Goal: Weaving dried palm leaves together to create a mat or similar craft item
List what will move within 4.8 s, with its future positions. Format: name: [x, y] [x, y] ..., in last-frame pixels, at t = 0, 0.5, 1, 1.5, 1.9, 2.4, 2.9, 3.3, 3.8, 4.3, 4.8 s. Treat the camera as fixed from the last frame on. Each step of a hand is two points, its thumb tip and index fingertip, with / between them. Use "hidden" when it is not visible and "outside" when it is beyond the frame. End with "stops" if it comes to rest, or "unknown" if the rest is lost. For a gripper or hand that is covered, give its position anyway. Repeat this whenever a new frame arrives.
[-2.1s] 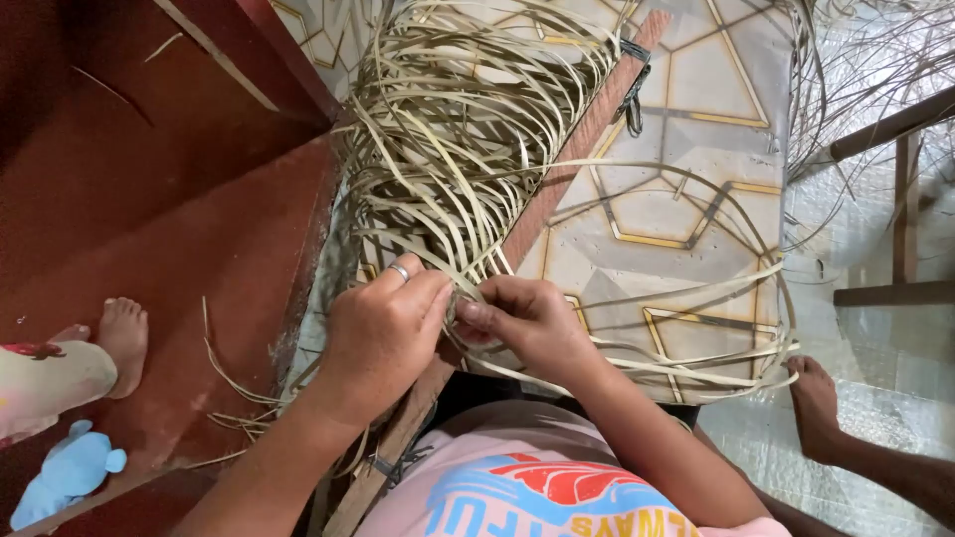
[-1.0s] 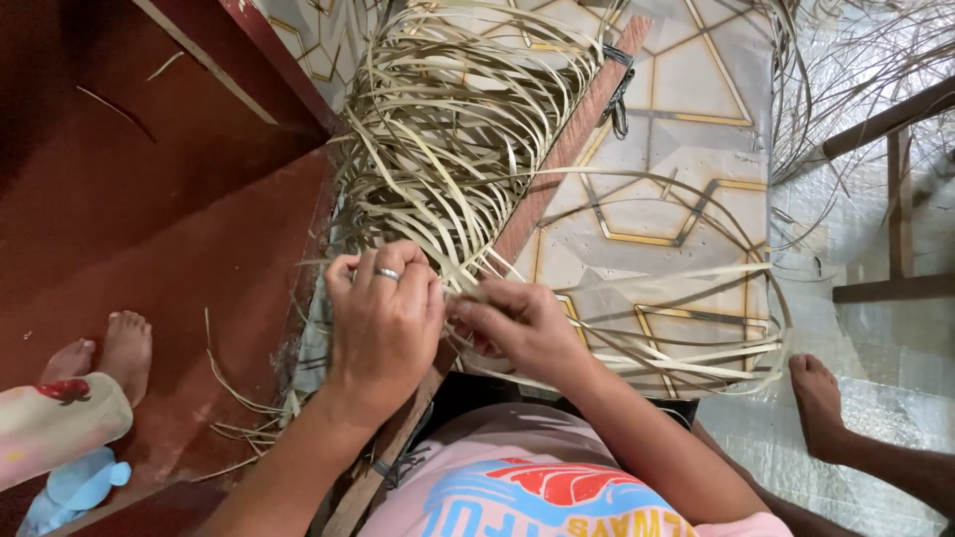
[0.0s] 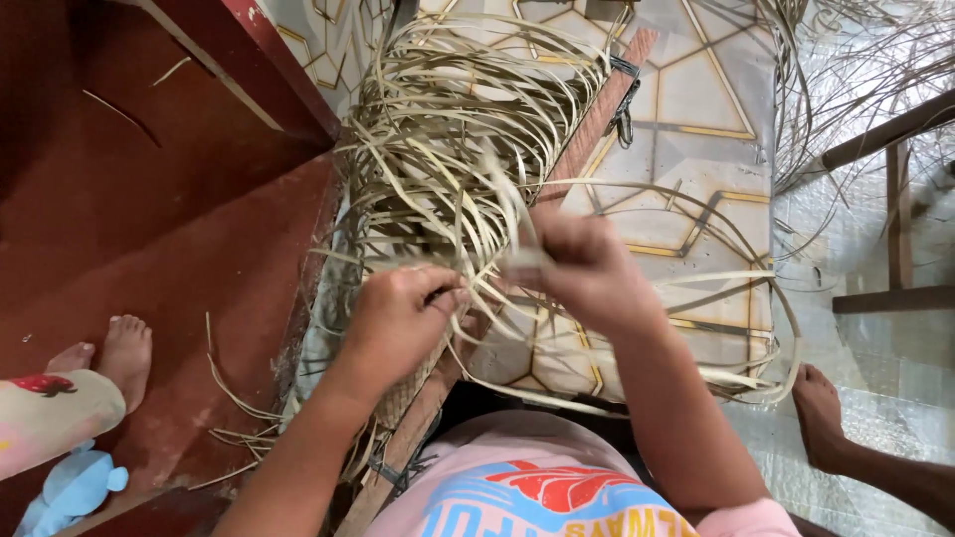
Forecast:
partly woven palm leaf mat with loose strips: [440, 201] [458, 200] [453, 199] [452, 199] [450, 195] [458, 193] [465, 192] stops
bunch of dried palm strips: [515, 224] [544, 233] [513, 259] [494, 234] [516, 271] [511, 262] [551, 231] [527, 214] [538, 249] [520, 244] [533, 241]
left hand: [462, 298]/[464, 289] [469, 286]/[469, 283] [471, 297]/[475, 296] [467, 282]/[467, 287] [473, 280]/[467, 279] [474, 269]/[456, 282] [486, 283]/[490, 281] [473, 272]/[461, 282] [487, 270]/[462, 281] [483, 262]/[464, 269] [485, 274]/[487, 273]
right hand: [493, 280]/[512, 274] [505, 284]/[527, 268] [481, 283]/[486, 281] [467, 275]/[487, 273] [506, 331]/[513, 312] [479, 292]/[510, 299] [523, 257]/[528, 260] [506, 264]/[510, 256] [505, 309]/[513, 300] [493, 274]/[515, 293] [501, 260]/[507, 279]

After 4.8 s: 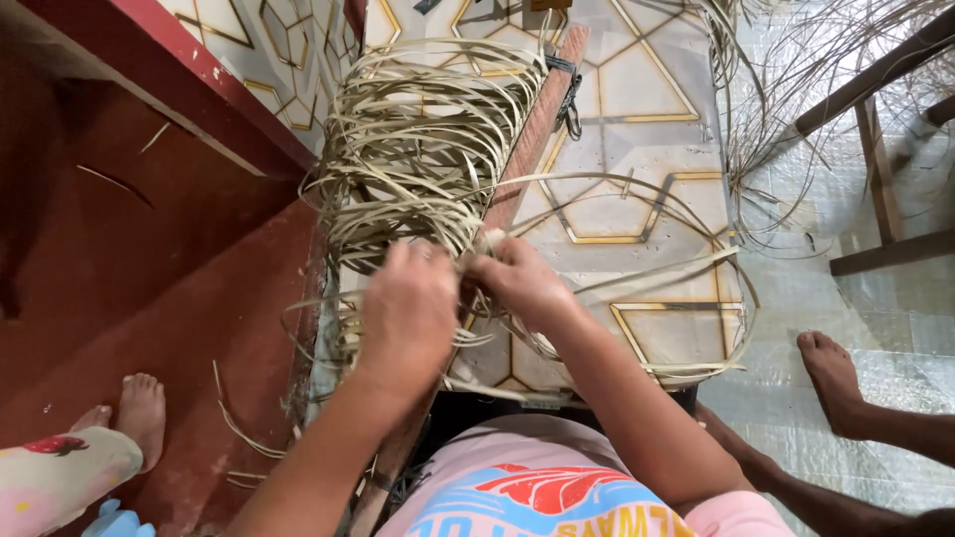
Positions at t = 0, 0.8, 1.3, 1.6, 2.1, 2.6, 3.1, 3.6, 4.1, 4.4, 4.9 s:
bunch of dried palm strips: [486, 243] [474, 200] [492, 262] [504, 216] [492, 249] [503, 241] [495, 206] [524, 194] [518, 226] [517, 225] [525, 190]
left hand: [439, 281]/[443, 279] [460, 268]/[436, 280] [448, 269]/[438, 274] [453, 258]/[441, 264] [456, 254]/[433, 264] [458, 271]/[455, 262] [455, 256]/[442, 263] [453, 261]/[427, 280] [460, 258]/[439, 267] [460, 261]/[440, 274] [467, 255]/[458, 261]
right hand: [457, 265]/[468, 283] [456, 236]/[462, 237] [464, 319]/[472, 307] [482, 268]/[495, 263] [464, 271]/[463, 284] [478, 261]/[478, 265] [465, 243]/[477, 239] [504, 235]/[496, 220] [490, 268]/[512, 291] [500, 264]/[498, 262] [502, 229]/[510, 203]

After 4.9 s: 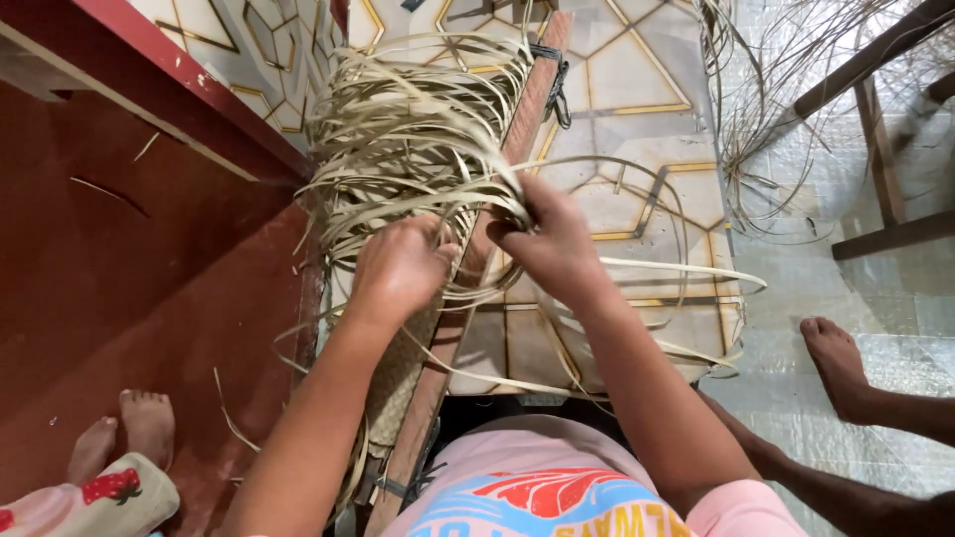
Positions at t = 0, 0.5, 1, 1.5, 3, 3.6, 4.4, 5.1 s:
partly woven palm leaf mat with loose strips: [404, 201] [403, 203] [403, 203] [404, 207] [428, 225] [428, 225] [428, 225] [420, 209]
bunch of dried palm strips: [507, 194] [482, 207] [536, 208] [528, 229] [562, 65] [777, 52] [772, 79] [648, 20]
left hand: [454, 262]/[445, 268] [444, 270]/[433, 277] [454, 269]/[447, 271] [466, 257]/[453, 272] [402, 85]/[422, 43] [558, 68]/[624, 56] outside [513, 276]/[516, 261]
right hand: [486, 235]/[493, 208] [466, 243]/[472, 230] [514, 240]/[512, 205] [519, 267]/[499, 257] [625, 180]/[659, 121] outside outside [587, 293]/[587, 284]

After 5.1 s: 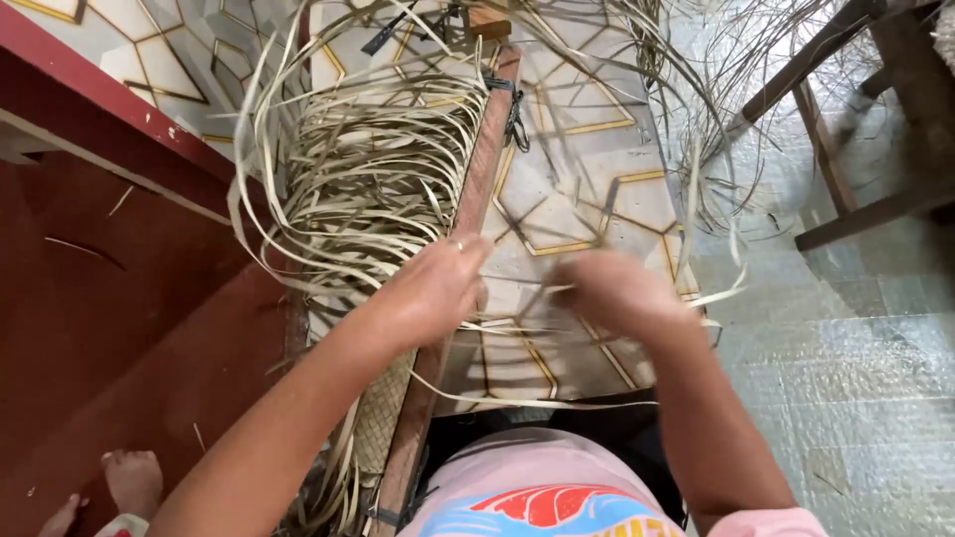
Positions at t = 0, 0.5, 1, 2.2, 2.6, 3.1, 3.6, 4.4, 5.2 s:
partly woven palm leaf mat with loose strips: [378, 231] [372, 234] [370, 230] [370, 235] [363, 234] [362, 238] [359, 239] [346, 255] [350, 252]
left hand: [478, 288]/[480, 274] [447, 331]/[488, 287] [484, 365]/[494, 346] [473, 270]/[470, 291] [498, 338]/[482, 281] [514, 422]/[488, 370] [504, 407]/[508, 374] [328, 333]/[340, 320] [338, 342]/[334, 339]
right hand: [552, 299]/[552, 290] [682, 217]/[677, 203] [712, 111]/[688, 107] [583, 214]/[590, 214] [703, 197]/[697, 173] [430, 270]/[418, 265] [431, 271]/[421, 271] [432, 282]/[423, 269] [412, 291]/[413, 276]

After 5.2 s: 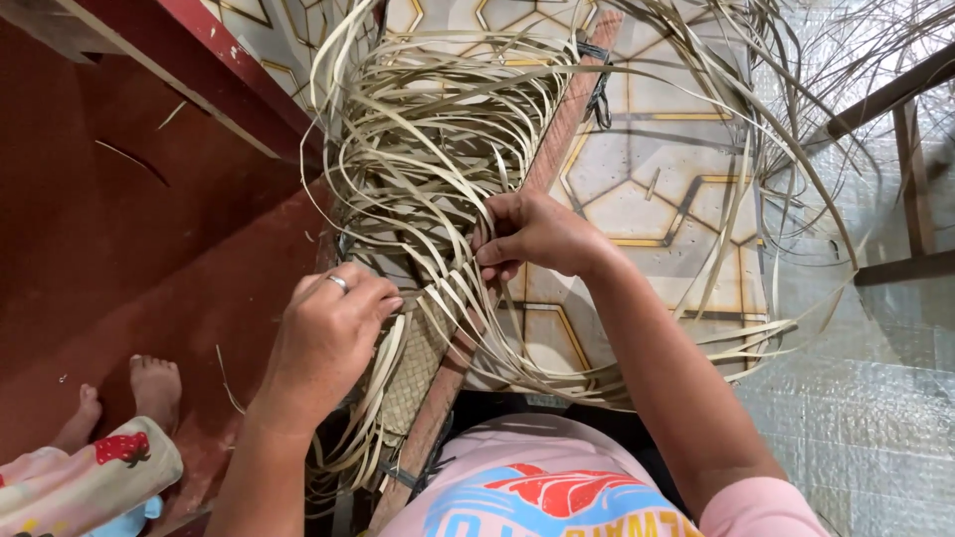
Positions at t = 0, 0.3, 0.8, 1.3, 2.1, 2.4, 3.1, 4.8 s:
partly woven palm leaf mat with loose strips: [431, 212] [427, 218] [429, 217] [422, 220] [419, 223] [413, 221] [407, 208] [436, 201]
single long palm strip: hidden hidden hidden hidden hidden hidden [406, 204] [586, 256]
left hand: [397, 302]/[393, 298] [394, 311]/[402, 290] [412, 302]/[408, 307] [407, 318]/[393, 327] [395, 330]/[392, 341] [420, 305]/[412, 295] [430, 298]/[427, 298] [508, 315]/[541, 275]
right hand: [477, 262]/[479, 246] [477, 263]/[479, 247] [472, 263]/[477, 258] [470, 269]/[469, 257] [469, 271]/[469, 258] [469, 211]/[479, 155] [400, 218]/[408, 209] [663, 239]/[649, 244]

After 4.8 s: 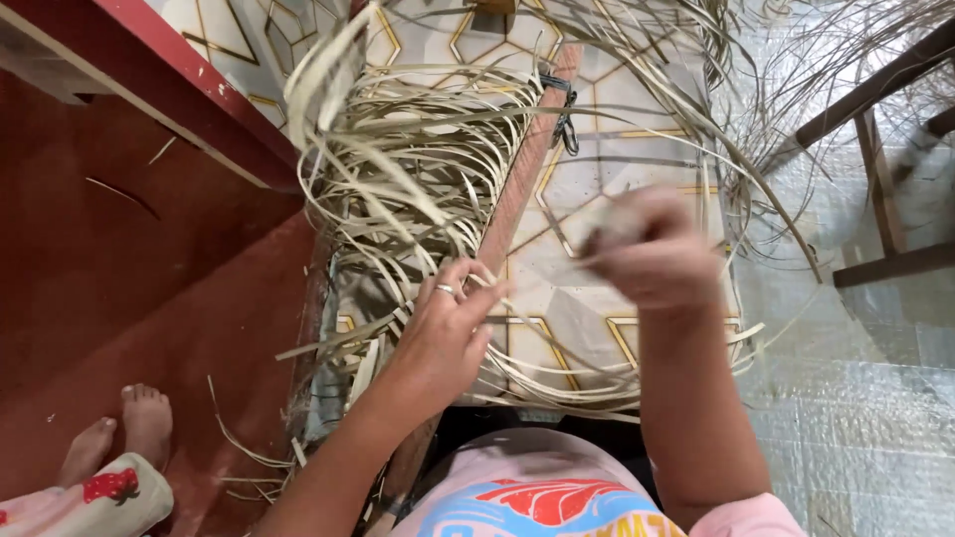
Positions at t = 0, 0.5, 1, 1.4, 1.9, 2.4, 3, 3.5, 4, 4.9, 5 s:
partly woven palm leaf mat with loose strips: [406, 227] [404, 232] [401, 240] [383, 244] [378, 256] [398, 246] [391, 244] [418, 230] [418, 230] [400, 238] [406, 235]
single long palm strip: [552, 272] [690, 320] [188, 219] [430, 293] [341, 197] [349, 255] [552, 337] [479, 345] [388, 370] [442, 289] [445, 286]
left hand: [483, 331]/[512, 291] [411, 491]/[415, 484] [198, 259]/[163, 238] [415, 305]/[424, 302] [298, 257]/[302, 282] [318, 240]/[317, 268] [531, 329]/[552, 319] [369, 255]/[373, 280] [363, 377]/[372, 321] [434, 309]/[430, 302] [439, 301]/[432, 304]
right hand: [620, 252]/[606, 258] [941, 158]/[932, 137] [435, 294]/[424, 283] [447, 311]/[450, 305] [470, 297]/[479, 229] [535, 335]/[542, 344] [577, 344]/[568, 358] [599, 458]/[593, 472] [521, 468]/[522, 468] [459, 264]/[456, 261] [455, 256]/[455, 256]

